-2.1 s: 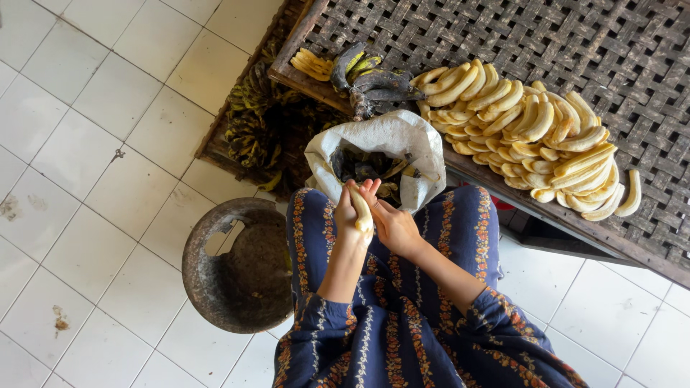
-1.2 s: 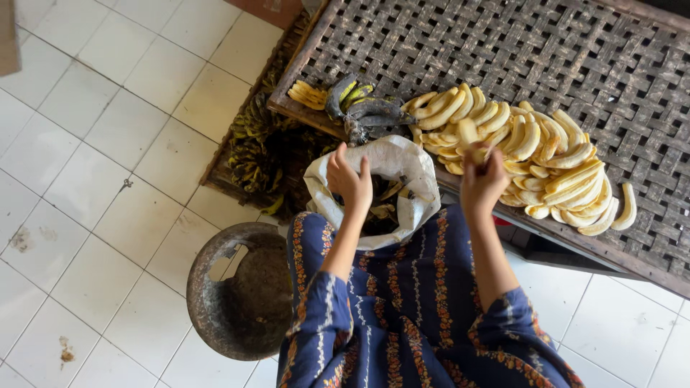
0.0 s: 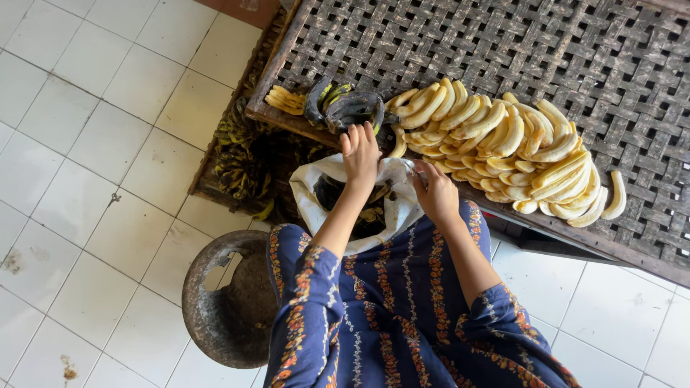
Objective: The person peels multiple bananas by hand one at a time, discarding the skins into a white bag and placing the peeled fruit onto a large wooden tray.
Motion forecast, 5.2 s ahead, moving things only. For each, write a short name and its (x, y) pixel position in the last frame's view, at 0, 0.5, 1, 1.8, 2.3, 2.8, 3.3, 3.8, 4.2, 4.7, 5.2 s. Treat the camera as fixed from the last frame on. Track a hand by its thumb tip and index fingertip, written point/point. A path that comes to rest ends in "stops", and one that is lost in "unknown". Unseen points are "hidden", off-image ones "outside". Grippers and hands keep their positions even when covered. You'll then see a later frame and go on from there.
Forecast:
small knife with teal handle: (416, 175) (418, 170) (409, 191) (373, 207) (387, 194) (379, 202) (369, 212) (385, 227) (380, 226) (395, 225) (361, 229)
ripe banana: (378, 115) (390, 126) (376, 190) (361, 226) (302, 240) (336, 226) (359, 231) (362, 231) (355, 229) (315, 227) (336, 243)
left hand: (364, 141)/(362, 116) (389, 133)/(391, 136) (389, 196)/(373, 178) (360, 227)/(363, 217) (285, 223)/(290, 208) (322, 208)/(341, 208) (361, 219)/(360, 208) (369, 225)/(363, 217) (347, 220)/(356, 207) (290, 211)/(295, 200) (323, 212)/(328, 198)
right hand: (415, 178)/(415, 162) (414, 171)/(419, 161) (410, 203)/(412, 177) (376, 215)/(385, 215) (387, 205)/(394, 187) (350, 230)/(356, 221) (363, 215)/(363, 211) (373, 218)/(371, 223) (366, 216)/(372, 225) (399, 200)/(404, 207) (356, 237)/(360, 239)

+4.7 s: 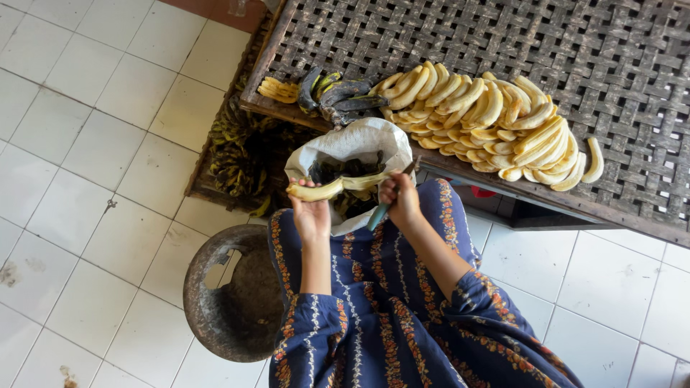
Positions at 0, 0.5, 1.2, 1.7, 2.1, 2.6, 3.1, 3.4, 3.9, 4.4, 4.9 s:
small knife with teal handle: (390, 198) (358, 204) (374, 207) (387, 202) (385, 188) (382, 197) (385, 179) (351, 230) (346, 226) (352, 228) (387, 206)
ripe banana: (315, 192) (335, 208) (340, 204) (349, 208) (323, 201) (342, 207) (334, 207) (324, 206) (324, 212) (338, 221) (357, 221)
banana peel: (363, 181) hidden hidden (377, 192) (370, 179) (357, 203) (341, 183) (341, 183) (341, 183) (341, 183) hidden
left hand: (290, 186)/(295, 175) (322, 186)/(326, 176) (350, 209)/(339, 174) (359, 203)/(357, 192) (321, 189)/(315, 187) (343, 197)/(345, 191) (336, 199)/(324, 182) (305, 190)/(308, 180) (296, 198)/(307, 190) (312, 203)/(325, 197) (341, 203)/(354, 190)
right hand: (393, 175)/(398, 180) (353, 210)/(357, 214) (357, 202)/(360, 212) (393, 179)/(387, 193) (376, 186)/(376, 185) (369, 195)/(369, 197) (382, 182)/(381, 164) (354, 230)/(341, 213) (351, 235)/(340, 214) (352, 231)/(339, 208) (363, 201)/(356, 180)

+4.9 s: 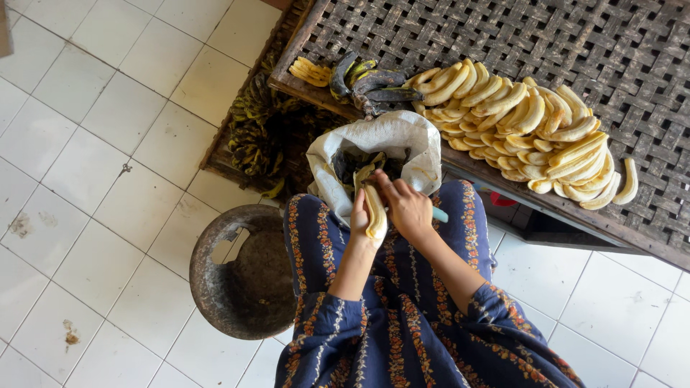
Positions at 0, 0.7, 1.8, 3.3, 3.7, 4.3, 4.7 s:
small knife with teal handle: (410, 200) (498, 149) (474, 145) (391, 170) (413, 190) (379, 190) (402, 179)
ripe banana: (375, 212) (484, 126) (530, 98) stops
ripe banana: hidden hidden (396, 101) (374, 180) (352, 174) (359, 184) (369, 183)
banana peel: hidden hidden hidden hidden (385, 176) (385, 186) (385, 192)
left hand: (361, 192)/(376, 181) (391, 165)/(384, 151) (408, 107)/(398, 88) (377, 183)/(382, 164) (362, 182)/(350, 162) (345, 175)/(355, 163) (380, 190)/(366, 160)
right hand: (385, 193)/(380, 171) (478, 135)/(482, 133) (471, 147)/(479, 125) (395, 179)/(404, 171) (414, 163)/(405, 170) (375, 199)/(376, 185) (390, 181)/(390, 183)

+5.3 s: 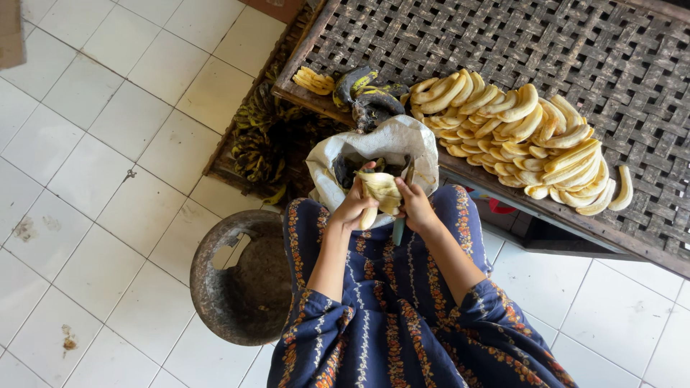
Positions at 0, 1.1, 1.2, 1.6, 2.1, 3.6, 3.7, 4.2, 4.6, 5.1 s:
small knife with teal handle: (403, 205) (380, 186) (379, 188) (418, 203) (362, 212) (418, 194) (415, 195) (389, 215) (493, 166) (512, 130)
ripe banana: (371, 202) (375, 208) (374, 209) (359, 199) (346, 198) (371, 206) (365, 205) (367, 204) (471, 160) (525, 106)
banana peel: (385, 190) hidden hidden (374, 172) (374, 172) (374, 172) (374, 172) hidden hidden hidden
left hand: (379, 203)/(373, 162) (359, 177)/(377, 167) (356, 176)/(376, 167) (349, 174)/(358, 164) (328, 180)/(338, 173) (363, 186)/(376, 186) (358, 185)/(368, 181) (354, 171)/(356, 166) (412, 141)/(410, 136) (379, 100)/(381, 92)
right hand: (399, 178)/(393, 185) (374, 189)/(382, 183) (372, 194)/(376, 188) (394, 200)/(395, 191) (369, 223)/(360, 202) (396, 180)/(403, 157) (391, 189)/(398, 164) (373, 222)/(374, 203) (478, 159)/(475, 160) (512, 134)/(516, 119)

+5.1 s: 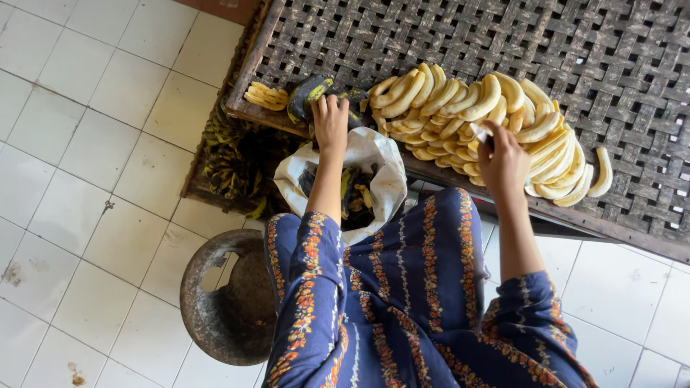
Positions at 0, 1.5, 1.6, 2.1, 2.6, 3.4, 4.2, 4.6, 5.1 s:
small knife with teal handle: (482, 135) hidden hidden (400, 143) (340, 198) (375, 188) (368, 217) (385, 196) (337, 246)
ripe banana: (305, 94) (309, 124) (310, 121) (287, 124) (326, 205) (293, 222) (330, 216) (329, 225) (318, 221)
bunch of dark unpeeled bananas: (328, 108) (344, 104) (345, 103) (344, 99) (342, 113) stops
left hand: (341, 110)/(342, 102) (282, 109)/(305, 112) (291, 104)/(312, 112) (309, 125)/(279, 115) (343, 206)/(328, 193) (266, 211)/(282, 205) (336, 222)/(318, 194) (333, 214)/(324, 196) (301, 204)/(309, 195)
right hand: (483, 138)/(485, 123) (345, 128)/(355, 110) (345, 123)/(356, 108) (353, 108)/(369, 87) (343, 205)/(343, 187) (366, 188)/(372, 175) (358, 200)/(351, 204) (370, 193)/(369, 193) (333, 252)/(332, 237)

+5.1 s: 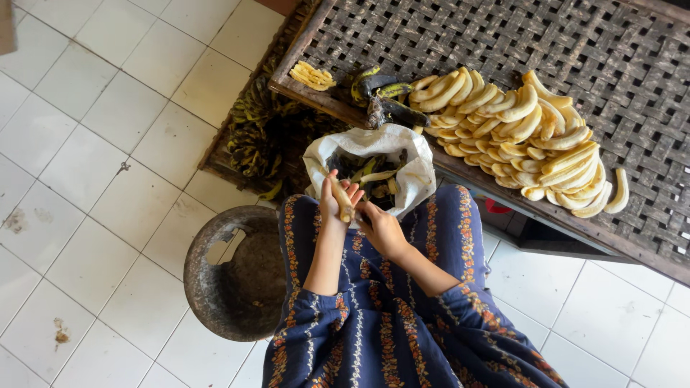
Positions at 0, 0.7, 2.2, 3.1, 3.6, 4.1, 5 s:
small knife with teal handle: (361, 217) (364, 218) (355, 208) (371, 204) (517, 150) (539, 149) (484, 140)
ripe banana: (341, 198) (342, 201) (346, 208) (352, 209) (520, 125) (545, 116) (545, 116)
bunch of dark unpeeled bananas: (382, 97) (382, 97) (382, 97) (382, 97) (382, 97) (382, 92) (392, 84)
left hand: (327, 179)/(336, 172) (330, 180)/(339, 176) (334, 188)/(342, 186) (339, 195)/(343, 196) (400, 138)/(395, 121) (399, 101)/(397, 98) (406, 117)/(398, 101)
right hand: (357, 221)/(358, 208) (360, 226)/(358, 220) (355, 216)/(345, 191) (369, 225)/(368, 195) (507, 137)/(522, 132) (530, 142)/(562, 128) (483, 146)/(504, 124)

